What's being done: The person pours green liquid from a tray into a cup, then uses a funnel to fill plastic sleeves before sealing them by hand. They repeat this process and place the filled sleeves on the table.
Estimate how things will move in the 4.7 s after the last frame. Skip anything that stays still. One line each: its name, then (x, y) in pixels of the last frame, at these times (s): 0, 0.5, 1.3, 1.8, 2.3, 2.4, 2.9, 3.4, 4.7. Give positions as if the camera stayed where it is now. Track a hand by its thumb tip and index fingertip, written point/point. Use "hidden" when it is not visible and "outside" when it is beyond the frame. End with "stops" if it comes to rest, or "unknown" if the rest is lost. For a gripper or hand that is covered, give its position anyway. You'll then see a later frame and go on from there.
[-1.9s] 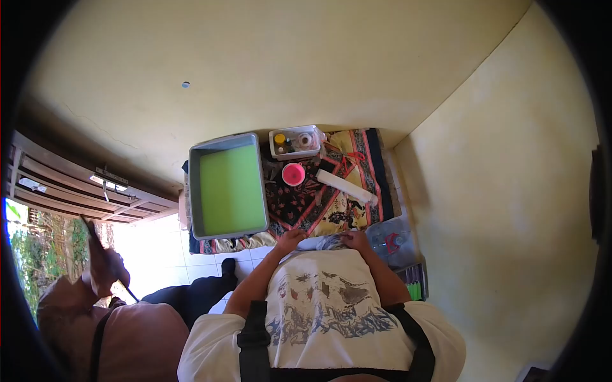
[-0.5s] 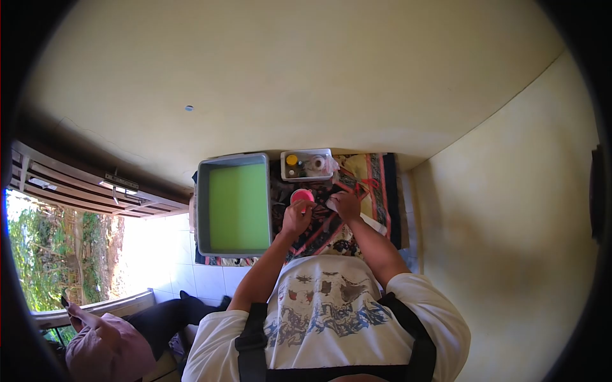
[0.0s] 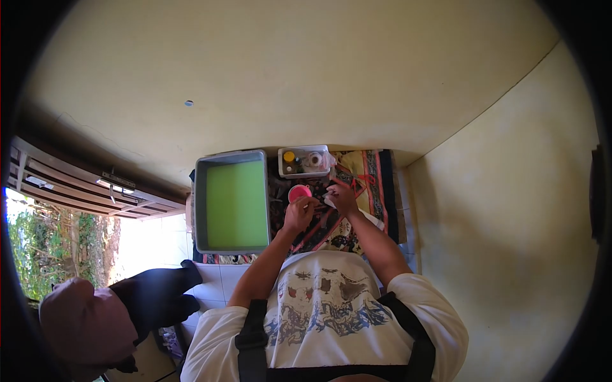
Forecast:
pink plastic funnel: (299, 194) (299, 194) (299, 194) (299, 194) (299, 194) (300, 193) (314, 184) (308, 191) (309, 191)
narrow clear plastic sleeve: hidden (325, 191) (308, 198) (292, 209) (293, 212) (291, 214) (296, 210) (298, 217) (301, 214)
left hand: (312, 202)/(316, 200) (313, 200)/(316, 199) (306, 199)/(303, 193) (291, 209)/(288, 208) (293, 211)/(289, 209) (293, 211)/(289, 209) (295, 207)/(293, 206) (300, 211)/(298, 209) (303, 208)/(300, 204)
right hand: (327, 195)/(327, 190) (325, 188)/(322, 184) (310, 192)/(310, 181) (306, 207)/(303, 202) (303, 205)/(302, 203) (303, 204)/(303, 201) (324, 199)/(324, 195) (319, 207)/(318, 203) (321, 209)/(320, 204)

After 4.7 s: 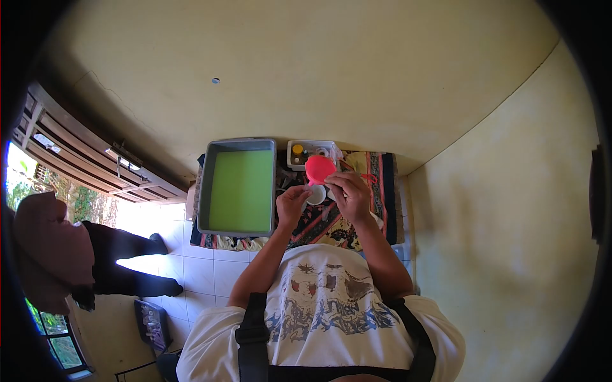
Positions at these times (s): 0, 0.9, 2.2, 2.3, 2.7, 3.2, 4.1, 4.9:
pink plastic funnel: (319, 169) (328, 165) (327, 162) (327, 161) (323, 165) (319, 167) (225, 166) (188, 180)
translucent plastic cup: (317, 195) (317, 195) (317, 195) (317, 195) (317, 195) (317, 195) (295, 178) (252, 181)
narrow clear plastic sleeve: (307, 198) (312, 194) (324, 197) (325, 197) (325, 202) (300, 196) (249, 183) (214, 194)
left hand: (310, 192)/(306, 188) (314, 192)/(311, 187) (318, 186)/(316, 180) (318, 186)/(316, 180) (318, 185)/(304, 166) (310, 184)/(302, 164) (239, 181)/(220, 162) (207, 192)/(191, 176)
right hand: (329, 185)/(329, 179) (333, 184)/(333, 178) (334, 181)/(333, 176) (333, 180)/(333, 175) (329, 182)/(328, 176) (321, 185)/(318, 179) (292, 190)/(307, 167) (247, 187)/(242, 179)

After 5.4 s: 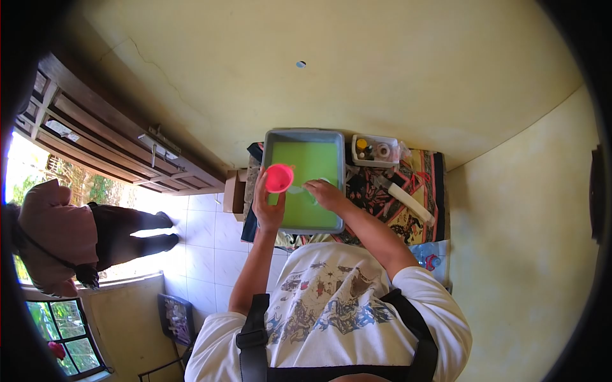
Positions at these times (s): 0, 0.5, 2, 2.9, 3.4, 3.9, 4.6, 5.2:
pink plastic funnel: (278, 178) (277, 171) (396, 159) (389, 157) stops
translucent plastic cup: (318, 190) (326, 182) (425, 150) (419, 144) stops
narrow clear plastic sleeve: (294, 190) (301, 187) (397, 180) (390, 178) (388, 179) (385, 180) stops
left hand: (283, 188)/(266, 171) (283, 183)/(264, 164) (391, 172)/(392, 144) (384, 170)/(384, 142) (384, 169)/(384, 142) stops
right hand: (315, 193)/(303, 184) (325, 195)/(332, 167) (426, 167)/(438, 131) (421, 161)/(427, 125) (418, 161)/(425, 126) stops

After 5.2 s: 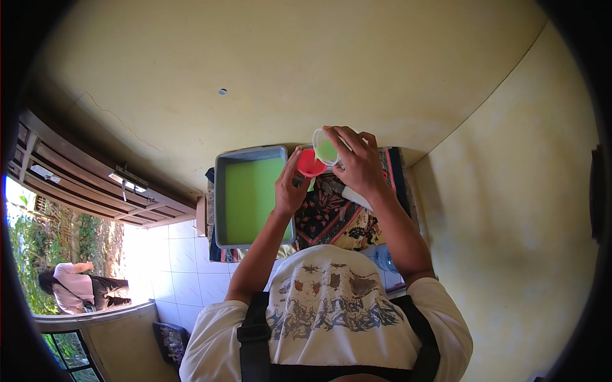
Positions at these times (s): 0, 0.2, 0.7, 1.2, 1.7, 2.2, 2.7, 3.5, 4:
pink plastic funnel: (310, 162) (310, 162) (310, 163) (306, 162) (303, 167) (302, 167) (309, 161) (319, 194) (322, 194)
translucent plastic cup: (327, 147) (327, 147) (326, 147) (346, 147) (320, 189) (318, 194) (322, 190) hidden hidden
left hand: (308, 176)/(300, 149) (309, 177)/(300, 150) (309, 177)/(299, 150) (306, 176)/(292, 150) (301, 180)/(286, 157) (303, 179)/(286, 157) (309, 179)/(283, 152) (302, 169)/(275, 145) (311, 172)/(300, 152)
right hand: (337, 159)/(327, 129) (337, 159)/(326, 129) (337, 160)/(325, 130) (339, 162)/(366, 126) (318, 199)/(329, 172) (320, 204)/(324, 179) (306, 176)/(325, 130) (317, 207)/(323, 179) (312, 178)/(313, 168)

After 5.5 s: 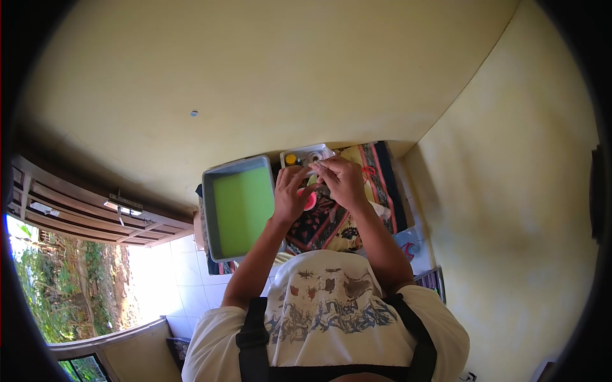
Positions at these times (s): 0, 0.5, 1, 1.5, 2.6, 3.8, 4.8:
narrow clear plastic sleeve: (313, 181) (323, 187) (332, 195) (321, 196) (322, 199) (329, 185) (326, 186)
left hand: (311, 180)/(309, 174) (312, 171)/(321, 176) (324, 180)/(320, 181) (316, 170)/(314, 164) (315, 174)/(314, 168) (315, 167)/(308, 161) (313, 178)/(311, 174)
right hand: (314, 166)/(315, 165) (328, 194)/(329, 190) (325, 169)/(319, 165) (323, 167)/(320, 162) (322, 171)/(324, 167) (323, 172)/(318, 168) (320, 177)/(318, 179)

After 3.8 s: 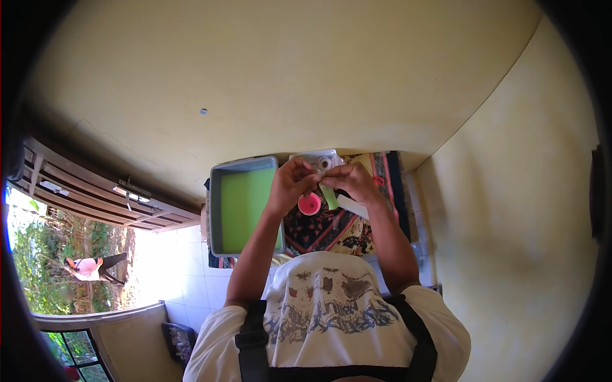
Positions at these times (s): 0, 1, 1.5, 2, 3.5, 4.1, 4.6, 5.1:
narrow clear plastic sleeve: (329, 195) (326, 194) (320, 186) (321, 187) (325, 204) (359, 191) (377, 156) (378, 153)
left hand: (317, 176)/(310, 169) (315, 186)/(313, 182) (320, 181)/(317, 178) (317, 180)/(314, 178) (327, 175)/(324, 172) (345, 167)/(344, 167) (356, 171)/(354, 169) (360, 177)/(362, 166)
right hand: (324, 181)/(320, 176) (322, 186)/(320, 187) (324, 176)/(322, 179) (338, 178)/(335, 180) (326, 196)/(329, 194) (355, 198)/(360, 187) (383, 161)/(383, 155) (380, 166)/(375, 157)

